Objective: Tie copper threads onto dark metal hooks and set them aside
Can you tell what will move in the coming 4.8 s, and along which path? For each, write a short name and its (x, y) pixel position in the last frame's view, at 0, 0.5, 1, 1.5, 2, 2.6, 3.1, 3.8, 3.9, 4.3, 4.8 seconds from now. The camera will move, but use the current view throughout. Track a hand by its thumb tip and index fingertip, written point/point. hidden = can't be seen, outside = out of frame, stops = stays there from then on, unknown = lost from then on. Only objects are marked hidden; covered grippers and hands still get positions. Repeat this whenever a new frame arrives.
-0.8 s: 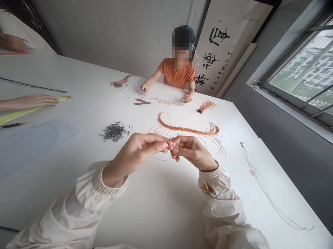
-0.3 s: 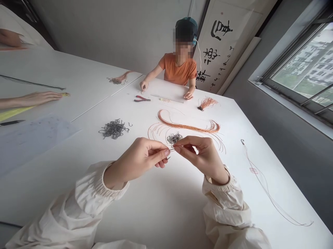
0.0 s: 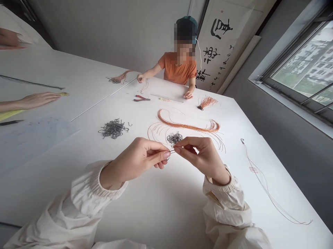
dark metal hook: (170, 152) (169, 154) (169, 154) (168, 160) (169, 160) (177, 145) (176, 144) (178, 144) (178, 143) (173, 146) (170, 148)
copper thread: (172, 149) (173, 152) (171, 152) (171, 157) (156, 192) (158, 177) (160, 178) (165, 150) (169, 153) (157, 156) (160, 156)
left hand: (171, 155)/(169, 164) (170, 155)/(166, 168) (169, 155)/(164, 169) (169, 160)/(172, 168) (168, 157)/(179, 159) (167, 221)/(170, 224) (167, 232)/(174, 230) (172, 155)/(174, 150) (171, 153)/(173, 146) (168, 145)/(169, 140) (165, 142)/(169, 143)
right hand: (177, 150)/(174, 151) (179, 159)/(173, 149) (177, 158)/(174, 155) (180, 159)/(176, 160) (182, 159)/(178, 160) (184, 145)/(184, 144) (185, 143)/(183, 142) (187, 144)/(187, 144) (186, 144)/(187, 144) (181, 143)/(179, 142) (181, 148)/(178, 149)

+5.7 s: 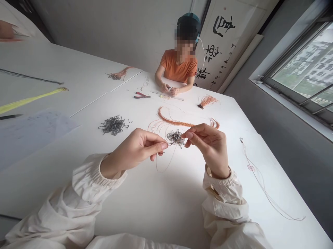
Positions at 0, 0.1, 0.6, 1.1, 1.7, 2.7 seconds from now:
dark metal hook: (170, 144) (170, 144) (168, 146) (169, 149) (169, 152) (168, 152)
copper thread: (162, 170) (158, 167) (154, 165) (158, 162) (157, 167) (163, 165)
left hand: (169, 147)/(165, 156) (169, 146)/(165, 155) (168, 147)/(168, 154) (170, 151)/(171, 157) (169, 153)/(169, 161) (168, 150)/(165, 163)
right hand: (188, 135)/(188, 137) (187, 135)/(187, 137) (174, 146)/(174, 147) (176, 149)/(174, 151) (175, 155)/(173, 157) (173, 155)/(171, 153)

